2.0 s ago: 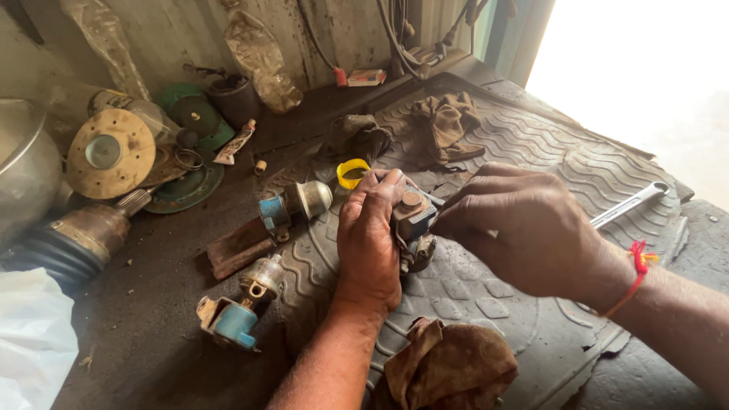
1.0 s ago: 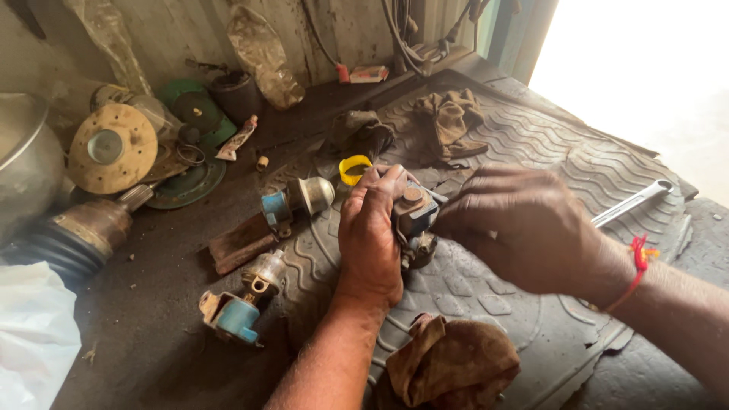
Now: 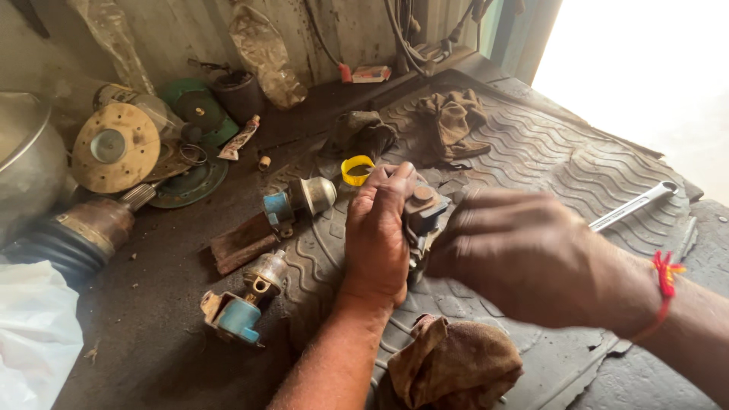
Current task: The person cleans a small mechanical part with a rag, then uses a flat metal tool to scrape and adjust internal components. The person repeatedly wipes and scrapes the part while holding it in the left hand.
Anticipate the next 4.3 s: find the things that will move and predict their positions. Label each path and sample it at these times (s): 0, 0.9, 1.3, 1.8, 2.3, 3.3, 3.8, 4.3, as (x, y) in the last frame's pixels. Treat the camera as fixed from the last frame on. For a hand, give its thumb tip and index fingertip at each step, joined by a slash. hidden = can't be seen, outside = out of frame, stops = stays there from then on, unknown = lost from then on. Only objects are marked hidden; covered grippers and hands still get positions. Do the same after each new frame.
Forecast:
flat metal scraper blade: hidden (460, 246) (468, 252) (462, 241) (463, 236) (471, 238) (467, 238) (480, 213)
left hand: (396, 173)/(411, 170) (391, 164)/(396, 195) (383, 168)/(390, 190) (399, 176)/(404, 200) (411, 175)/(410, 202) (408, 179)/(413, 203) (400, 177)/(408, 205) (394, 177)/(404, 204)
right hand: (438, 271)/(436, 273) (451, 251)/(454, 239) (466, 250)/(471, 245) (463, 249)/(464, 233) (461, 244)/(458, 235) (467, 249)/(451, 231) (469, 250)/(451, 238) (474, 217)/(470, 199)

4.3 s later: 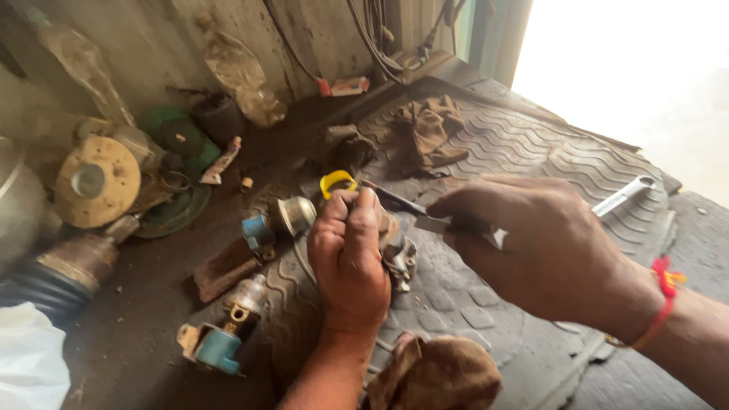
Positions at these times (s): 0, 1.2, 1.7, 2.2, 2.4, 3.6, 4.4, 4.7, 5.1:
metal solenoid valve with dark blue coil: (396, 251) (402, 253) (406, 248) (402, 249) (399, 248) (397, 246) (396, 246) (391, 244) (386, 238)
flat metal scraper blade: (453, 228) (447, 248) (440, 228) (442, 218) (436, 227) (456, 230) (441, 206) (444, 207) (455, 210)
left hand: (363, 197)/(377, 223) (374, 197)/(384, 223) (377, 195)/(389, 219) (372, 194)/(389, 224) (365, 194)/(386, 220) (356, 198)/(373, 185) (353, 192)/(379, 189) (350, 190)/(365, 182) (340, 182)/(379, 187)
right hand: (447, 232)/(442, 214) (431, 243)/(430, 233) (434, 241)/(439, 226) (435, 225)/(435, 212) (434, 229)/(435, 221) (436, 235)/(441, 231) (444, 205)/(430, 178) (434, 215)/(423, 206) (449, 216)/(440, 202)

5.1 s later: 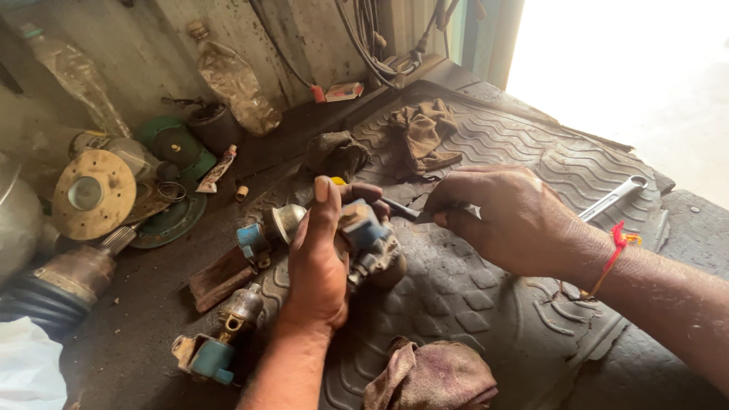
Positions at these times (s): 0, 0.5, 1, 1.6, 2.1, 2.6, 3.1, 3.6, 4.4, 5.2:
metal solenoid valve with dark blue coil: (372, 244) (384, 243) (383, 239) (382, 240) (407, 228) (399, 231) (396, 234) stops
flat metal scraper blade: (442, 213) (442, 219) (414, 228) (414, 226) (451, 208) (439, 233) (434, 234) (429, 236) (426, 232) (424, 239)
left hand: (322, 190)/(365, 193) (365, 201)/(375, 189) (363, 199)/(374, 186) (365, 199)/(376, 186) (398, 205)/(396, 198) (376, 202)/(389, 208) (373, 203)/(385, 206) stops
right hand: (436, 220)/(427, 205) (436, 227)/(431, 215) (417, 235)/(420, 223) (413, 228)/(414, 219) (450, 220)/(447, 208) (429, 237)/(436, 220) (425, 241)/(417, 225) (424, 241)/(426, 226) (423, 239)/(431, 223) (424, 247)/(424, 229)

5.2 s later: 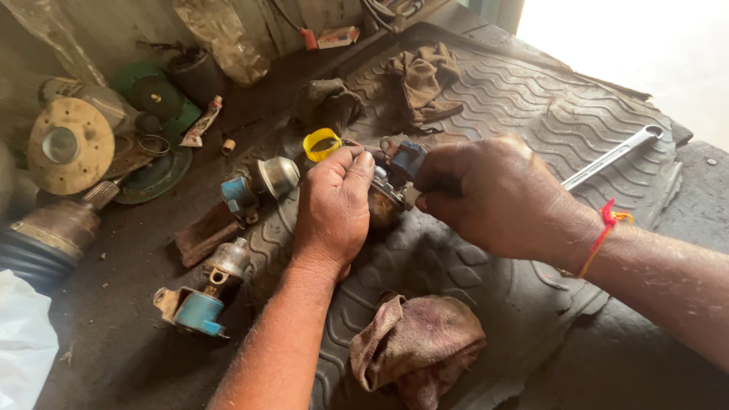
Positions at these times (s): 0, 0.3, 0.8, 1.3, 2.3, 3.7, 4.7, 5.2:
metal solenoid valve with dark blue coil: (390, 188) (393, 188) (394, 191) (393, 194) (383, 188) (383, 198) (372, 183) (374, 194)
flat metal scraper blade: (421, 195) (437, 203) (472, 159) (432, 201) (465, 215) hidden hidden hidden
dirty reddish-brown rag: (418, 345) (418, 345) (418, 345) (418, 345) (418, 345) (383, 181) (378, 200) (388, 195)
left hand: (367, 155)/(378, 160) (369, 155)/(380, 160) (371, 156)/(384, 162) (367, 157)/(385, 164) (355, 152)/(375, 151) (362, 155)/(361, 159) (351, 157)/(350, 166) (350, 157)/(349, 163)
right hand: (421, 203)/(422, 184) (437, 201)/(436, 191) (451, 166)/(431, 155) (432, 208)/(423, 199) (483, 205)/(483, 218) (391, 195)/(374, 175) (386, 208)/(367, 191) (398, 204)/(375, 161)

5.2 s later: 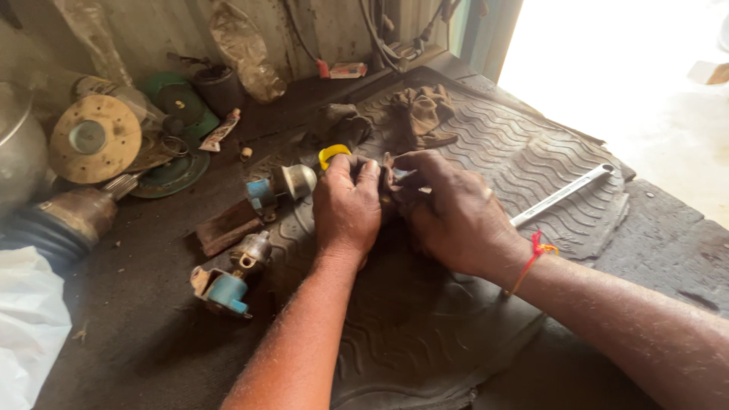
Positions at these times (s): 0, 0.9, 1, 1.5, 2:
dirty reddish-brown rag: (404, 196) (411, 225) (428, 230) (419, 167) (412, 154)
right hand: (416, 203)/(400, 165) (430, 231)/(411, 220) (441, 200)/(426, 194) (429, 222)/(397, 187) (421, 198)/(395, 170)

